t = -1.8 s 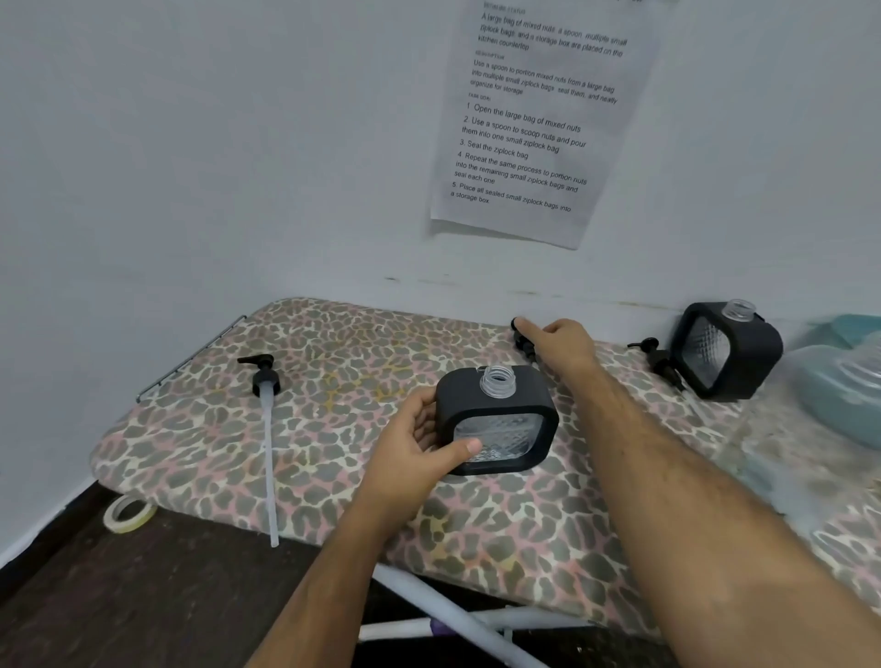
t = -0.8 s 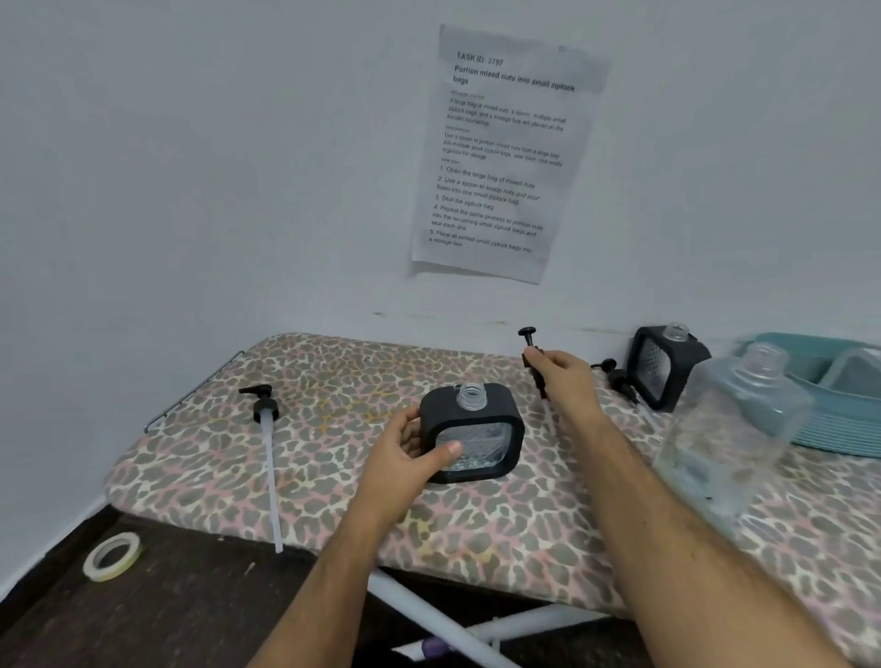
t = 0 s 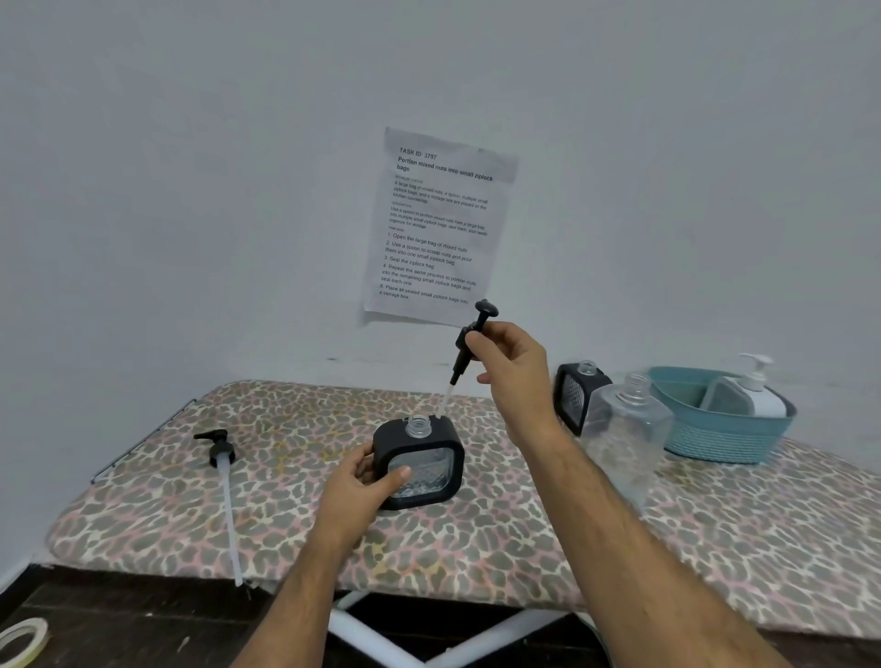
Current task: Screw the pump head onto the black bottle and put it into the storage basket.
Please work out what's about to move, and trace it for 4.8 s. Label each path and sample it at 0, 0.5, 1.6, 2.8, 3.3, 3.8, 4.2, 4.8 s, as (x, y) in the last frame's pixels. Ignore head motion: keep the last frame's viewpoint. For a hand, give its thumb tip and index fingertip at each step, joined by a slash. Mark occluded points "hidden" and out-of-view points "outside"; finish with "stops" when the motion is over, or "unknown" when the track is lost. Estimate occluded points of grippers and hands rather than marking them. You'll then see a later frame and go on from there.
black pump head: (469, 340) (447, 337) (421, 406) stops
right hand: (472, 336)/(469, 329) (446, 333)/(446, 325) (413, 415)/(414, 410) (422, 421)/(417, 409) (423, 423)/(417, 393) (412, 421)/(428, 377) (415, 418)/(432, 371) (414, 425)/(441, 365)

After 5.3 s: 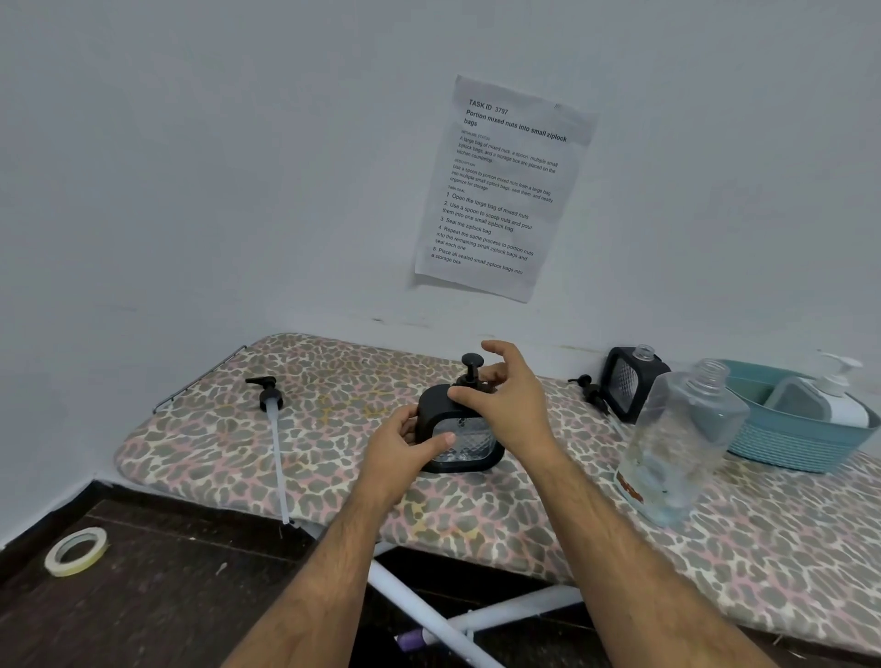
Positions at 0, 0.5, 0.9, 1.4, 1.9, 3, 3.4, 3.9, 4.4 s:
black square bottle with clear window: (460, 428) (460, 428) (455, 430) (453, 431) (462, 431) (568, 364) (738, 303) outside outside
black pump head: (471, 375) (467, 375) (466, 375) (467, 375) (472, 377) (582, 290) (773, 203) outside outside
left hand: (458, 438)/(435, 408) (452, 436)/(435, 409) (452, 440)/(434, 412) (455, 440)/(431, 415) (456, 440)/(433, 406) (545, 359)/(544, 329) (692, 297)/(709, 270) (870, 322)/(847, 294) outside/(864, 325)
right hand: (449, 388)/(479, 342) (458, 396)/(467, 364) (453, 386)/(467, 369) (457, 384)/(472, 368) (472, 392)/(486, 361) (605, 371)/(618, 343) (789, 319)/(817, 279) outside outside

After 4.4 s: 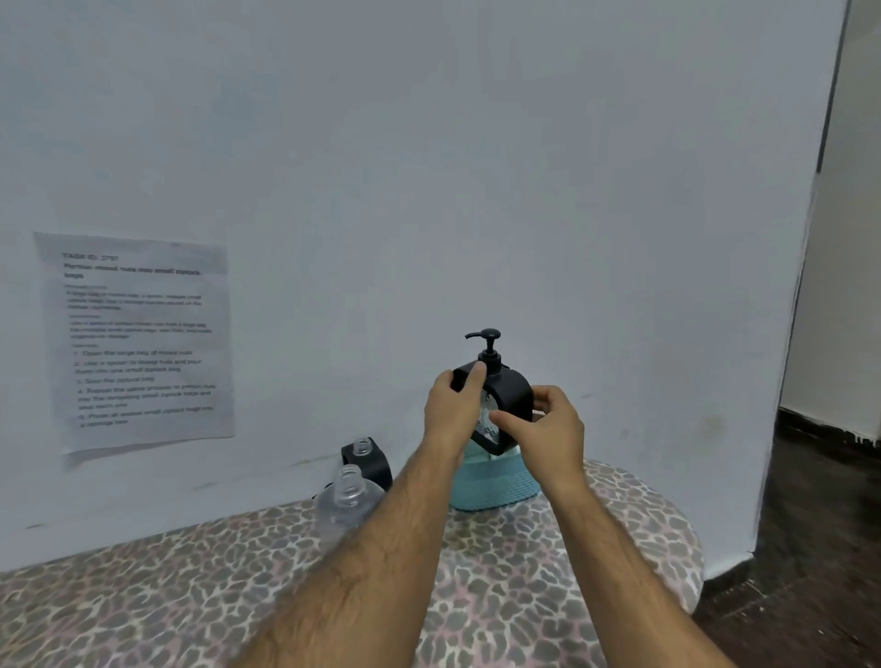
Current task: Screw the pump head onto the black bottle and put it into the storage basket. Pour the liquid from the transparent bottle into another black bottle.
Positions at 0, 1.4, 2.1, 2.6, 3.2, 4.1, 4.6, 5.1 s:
black square bottle with clear window: (494, 406) (484, 434) (490, 443) (490, 443) (497, 442) (472, 448) stops
black pump head: (489, 353) (478, 407) (483, 412) stops
left hand: (478, 365)/(479, 377) (494, 438)/(492, 430) (480, 436)/(482, 430) (480, 440)/(470, 426) (484, 410)/(471, 402) (314, 419)/(310, 414) (332, 460)/(323, 453) (341, 457)/(329, 446)
right hand: (492, 412)/(519, 392) (490, 441)/(493, 439) (504, 442)/(501, 438) (516, 436)/(506, 438) (513, 433)/(505, 440) (380, 439)/(387, 433) (365, 485)/(385, 457) (368, 480)/(374, 459)

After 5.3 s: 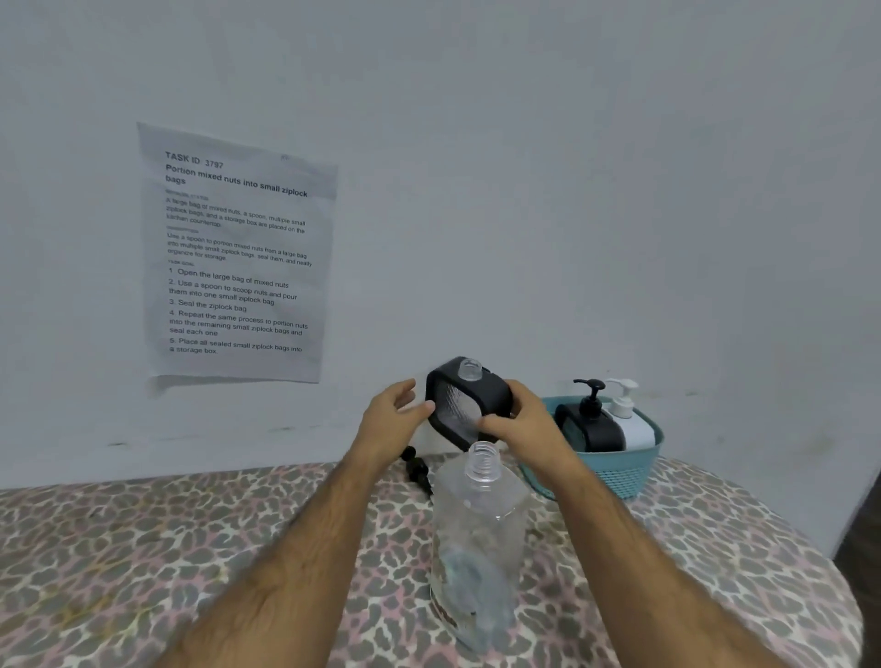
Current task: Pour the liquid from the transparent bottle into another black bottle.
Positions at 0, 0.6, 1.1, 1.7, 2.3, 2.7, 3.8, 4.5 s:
black square bottle with clear window: (468, 402) (416, 328) (302, 453) (293, 593) (300, 586) (304, 582) (290, 582) (263, 581)
large transparent bottle: (479, 547) (479, 547) (479, 547) (479, 547) (479, 547) (479, 547) (409, 533) (379, 581)
left hand: (432, 401)/(411, 379) (385, 327)/(368, 281) (265, 470)/(254, 415) (267, 613)/(246, 557) (280, 608)/(252, 558) (287, 605)/(266, 559) (276, 616)/(245, 564) (265, 606)/(229, 560)
right hand: (479, 426)/(480, 396) (451, 344)/(443, 302) (347, 460)/(329, 412) (337, 600)/(312, 535) (375, 599)/(373, 574) (459, 577)/(517, 581) (383, 590)/(439, 507) (378, 624)/(383, 484)

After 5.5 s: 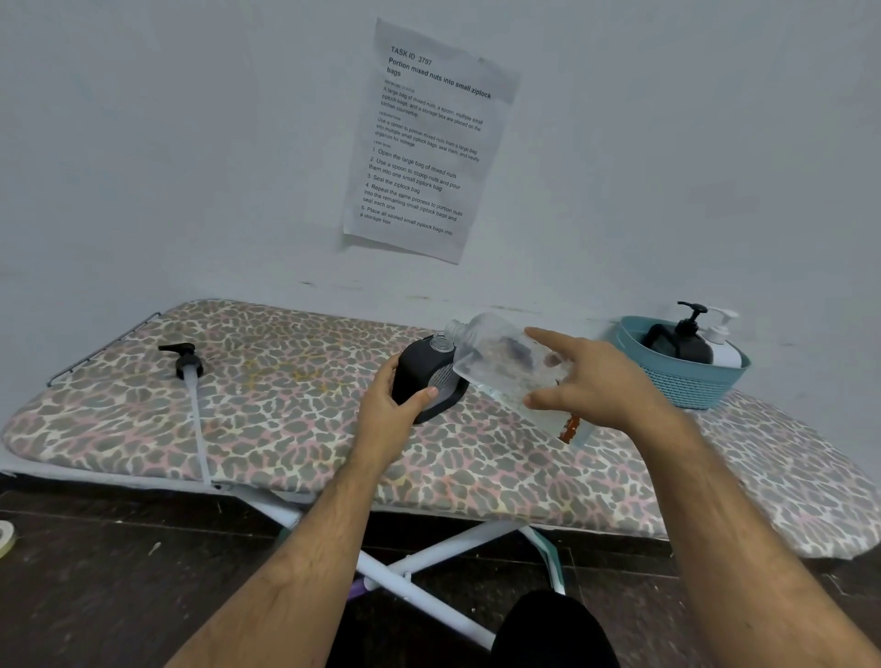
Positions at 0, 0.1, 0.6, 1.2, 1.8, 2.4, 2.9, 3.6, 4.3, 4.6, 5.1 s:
large transparent bottle: (520, 375) (520, 374) (522, 368) (523, 362) (526, 360) (527, 358) stops
right hand: (523, 394)/(525, 322) (524, 394)/(525, 319) (526, 388)/(522, 313) (526, 381)/(520, 308) (527, 376)/(518, 304) stops

